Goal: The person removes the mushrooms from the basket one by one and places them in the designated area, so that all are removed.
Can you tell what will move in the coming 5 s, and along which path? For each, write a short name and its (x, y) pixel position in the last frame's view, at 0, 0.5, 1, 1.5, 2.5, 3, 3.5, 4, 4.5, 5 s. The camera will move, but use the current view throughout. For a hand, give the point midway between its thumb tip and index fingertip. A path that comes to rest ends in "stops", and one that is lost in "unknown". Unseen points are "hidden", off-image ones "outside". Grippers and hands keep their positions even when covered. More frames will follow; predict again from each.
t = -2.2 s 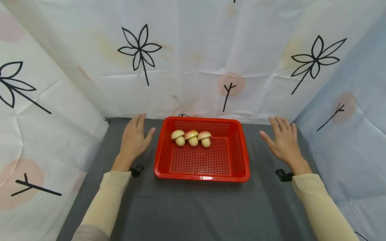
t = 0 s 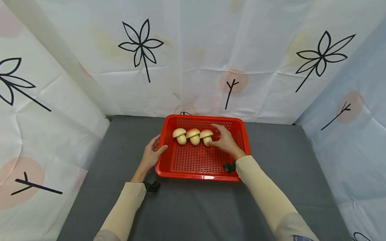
cream mushroom with pinkish cap: (207, 137) (206, 138) (207, 138) (209, 135) (241, 125) (263, 129) (267, 141) (266, 145) stops
right hand: (208, 134) (204, 137) (205, 139) (208, 136) (240, 126) (262, 130) (267, 142) (266, 146) stops

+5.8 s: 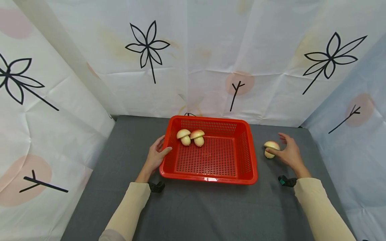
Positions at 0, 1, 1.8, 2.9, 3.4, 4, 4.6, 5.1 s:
cream mushroom with reddish cap: (198, 137) (198, 137) (198, 137) (198, 138) (197, 139) (198, 140) (204, 134) (214, 131)
right hand: (273, 142) (238, 131) (205, 133) (195, 141) (195, 141) (195, 141) (201, 136) (212, 132)

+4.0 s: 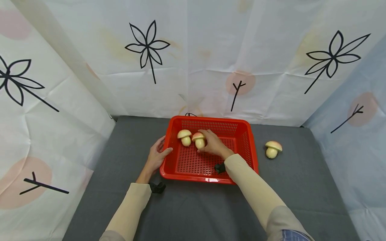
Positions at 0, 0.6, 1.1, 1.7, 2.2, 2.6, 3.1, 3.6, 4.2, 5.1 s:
cream mushroom with reddish cap: (199, 140) (205, 135) (215, 131) (235, 130) (253, 131) (266, 133) (281, 137) (293, 143) (291, 152) (290, 151)
right hand: (196, 141) (202, 136) (213, 132) (233, 132) (251, 132) (264, 134) (279, 138) (292, 143) (292, 153) (289, 151)

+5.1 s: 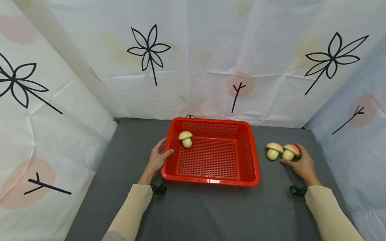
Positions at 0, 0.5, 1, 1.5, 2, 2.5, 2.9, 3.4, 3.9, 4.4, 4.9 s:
right hand: (291, 153) (291, 151) (291, 145) (279, 139) (262, 135) (244, 135) (230, 135) (214, 136) (199, 138) (189, 140) (184, 139)

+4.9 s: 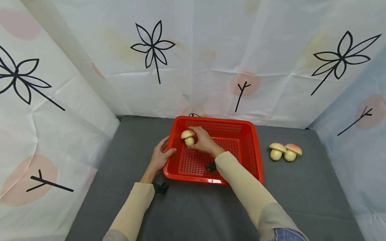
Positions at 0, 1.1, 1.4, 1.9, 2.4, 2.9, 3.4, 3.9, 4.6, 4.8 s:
cream mushroom with pale cap: (188, 137) (188, 141) (188, 140) (188, 140) (189, 138) (194, 136) (204, 136) (218, 133) (233, 136) (242, 135)
right hand: (187, 138) (185, 141) (185, 141) (185, 141) (186, 140) (191, 138) (201, 138) (215, 136) (232, 138) (240, 137)

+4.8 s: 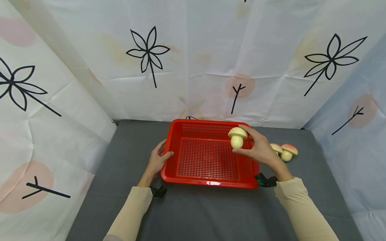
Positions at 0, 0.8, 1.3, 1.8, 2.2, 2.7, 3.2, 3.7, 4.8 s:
cream mushroom with pale cap: (238, 137) (265, 135) (283, 138) (296, 143) (305, 146) (306, 152) (304, 155) stops
right hand: (236, 138) (264, 136) (283, 139) (296, 143) (304, 146) (306, 151) (305, 155) stops

